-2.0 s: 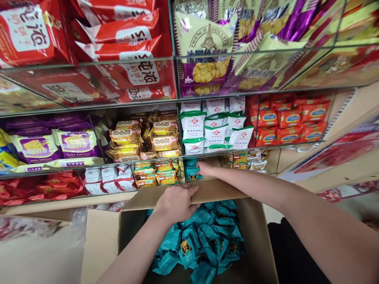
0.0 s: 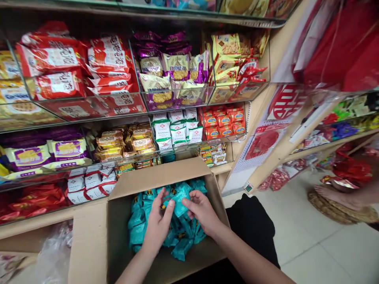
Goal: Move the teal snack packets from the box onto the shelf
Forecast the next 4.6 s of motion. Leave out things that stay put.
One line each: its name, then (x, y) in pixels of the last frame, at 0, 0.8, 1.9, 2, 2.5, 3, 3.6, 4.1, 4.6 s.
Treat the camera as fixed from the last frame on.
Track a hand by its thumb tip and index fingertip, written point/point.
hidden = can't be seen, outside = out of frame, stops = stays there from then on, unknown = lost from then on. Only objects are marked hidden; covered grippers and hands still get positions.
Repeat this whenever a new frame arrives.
teal snack packet: (179, 200) (178, 219) (186, 216) (186, 213) (190, 213) (190, 214) (189, 214) (190, 215) (205, 176)
left hand: (170, 201)/(167, 191) (161, 203)/(164, 215) (182, 207)/(176, 194) (184, 207)/(173, 192) (179, 204)/(178, 208) (174, 205)/(175, 210) (171, 204)/(174, 209) (192, 214)/(188, 202) (177, 191)/(175, 168)
right hand: (184, 201)/(189, 201) (188, 197)/(192, 211) (197, 216)/(196, 208) (197, 201)/(193, 201) (203, 196)/(195, 202) (204, 197)/(202, 209) (203, 194)/(202, 206) (198, 194)/(198, 204) (204, 182)/(204, 175)

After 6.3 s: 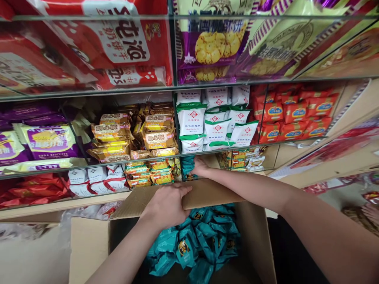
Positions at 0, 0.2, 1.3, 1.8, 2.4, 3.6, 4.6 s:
cardboard box: (184, 237) (185, 235) (184, 277) stops
teal snack packet: hidden hidden (211, 221) (228, 278) outside outside (222, 258)
left hand: (187, 208)/(193, 187) (186, 207)/(193, 188) (202, 248)/(201, 216) outside/(207, 273) outside (213, 276)/outside (220, 256)/(210, 247)
right hand: (189, 175)/(193, 161) (189, 176)/(191, 163) (214, 232)/(213, 203) (248, 266)/(231, 255) (261, 270)/outside (268, 258)/(274, 281) outside/(228, 260)

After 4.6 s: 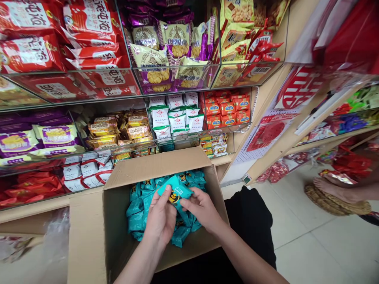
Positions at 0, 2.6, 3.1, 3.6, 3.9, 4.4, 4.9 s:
cardboard box: (158, 215) (164, 204) (160, 215) (157, 215) (158, 220) stops
teal snack packet: hidden hidden hidden hidden (176, 207) (179, 203) (184, 213)
left hand: (172, 187)/(169, 187) (170, 180)/(173, 167) (170, 178)/(172, 169) (170, 182)/(172, 166) (164, 195)/(173, 195) (177, 202)/(169, 191) (171, 198)/(178, 197)

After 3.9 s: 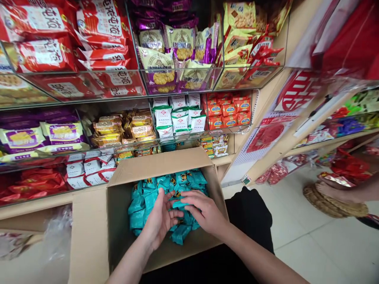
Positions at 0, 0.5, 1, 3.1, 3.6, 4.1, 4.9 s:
cardboard box: (160, 215) (160, 215) (160, 215) (164, 202) (165, 201) (164, 207) (162, 216)
teal snack packet: (179, 204) (182, 201) (186, 210) hidden hidden hidden hidden
left hand: (167, 193)/(176, 194) (180, 200)/(172, 189) (175, 195)/(180, 195) (164, 180)/(166, 170) (163, 179)/(166, 169) (163, 178)/(166, 168) (162, 179)/(164, 167)
right hand: (188, 208)/(181, 204) (198, 197)/(191, 199) (197, 188)/(199, 201) unknown

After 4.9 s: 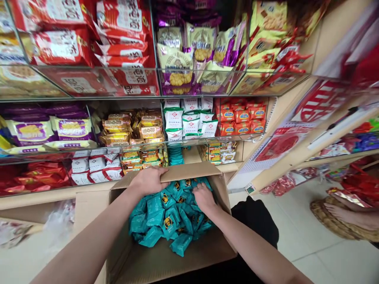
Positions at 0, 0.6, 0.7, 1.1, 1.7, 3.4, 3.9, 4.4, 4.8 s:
cardboard box: (166, 222) (166, 222) (166, 222) (166, 222) (166, 222) (167, 208) (168, 202) (169, 206) (168, 215)
left hand: (168, 182)/(170, 169) (181, 206)/(183, 205) (177, 204)/(180, 204) (172, 203)/(170, 218) (174, 201)/(178, 205) (172, 182)/(175, 170) stops
right hand: (196, 189)/(195, 193) (195, 198)/(197, 209) (196, 197)/(199, 209) (200, 199)/(199, 210) (203, 192)/(197, 197) unknown

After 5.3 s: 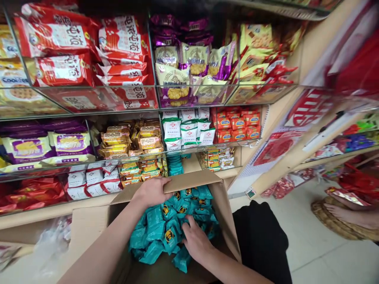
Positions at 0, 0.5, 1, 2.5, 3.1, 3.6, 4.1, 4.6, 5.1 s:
cardboard box: (167, 233) (167, 236) (167, 236) (167, 236) (167, 236) (167, 236) (166, 225) (168, 211) (172, 205)
teal snack packet: (185, 226) (192, 217) (186, 229) (185, 231) (186, 235) (206, 181) (193, 161) hidden hidden
left hand: (172, 192)/(172, 179) (183, 216)/(178, 199) (175, 213)/(178, 214) (176, 213)/(176, 223) (172, 211)/(173, 223) (173, 203)/(174, 181) (168, 198)/(173, 179) (170, 192)/(171, 179) (166, 193)/(170, 180)
right hand: (187, 240)/(181, 229) (195, 221)/(198, 207) (195, 211)/(196, 221) (194, 209)/(195, 222) (199, 208)/(196, 217) (210, 186)/(209, 175) (197, 162)/(195, 160) unknown

